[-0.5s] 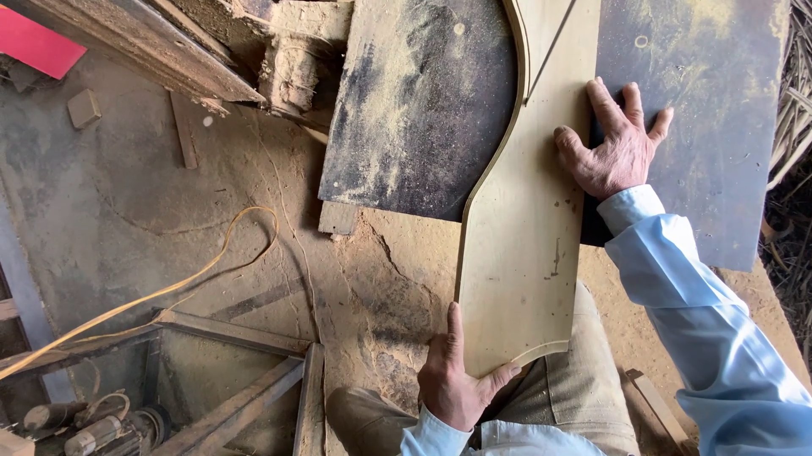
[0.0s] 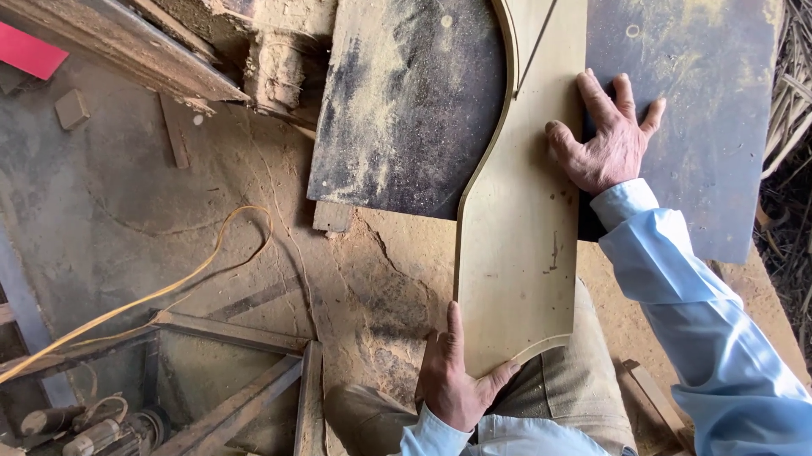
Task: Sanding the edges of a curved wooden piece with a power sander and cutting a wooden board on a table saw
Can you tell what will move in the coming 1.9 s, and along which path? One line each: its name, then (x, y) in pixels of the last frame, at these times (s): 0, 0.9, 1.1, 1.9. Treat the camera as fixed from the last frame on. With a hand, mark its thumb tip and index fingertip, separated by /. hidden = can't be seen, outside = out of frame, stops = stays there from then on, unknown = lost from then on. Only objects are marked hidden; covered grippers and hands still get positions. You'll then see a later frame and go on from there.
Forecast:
left hand: (520, 362)/(449, 305) (530, 356)/(456, 298) (530, 353)/(458, 297) (541, 350)/(465, 294)

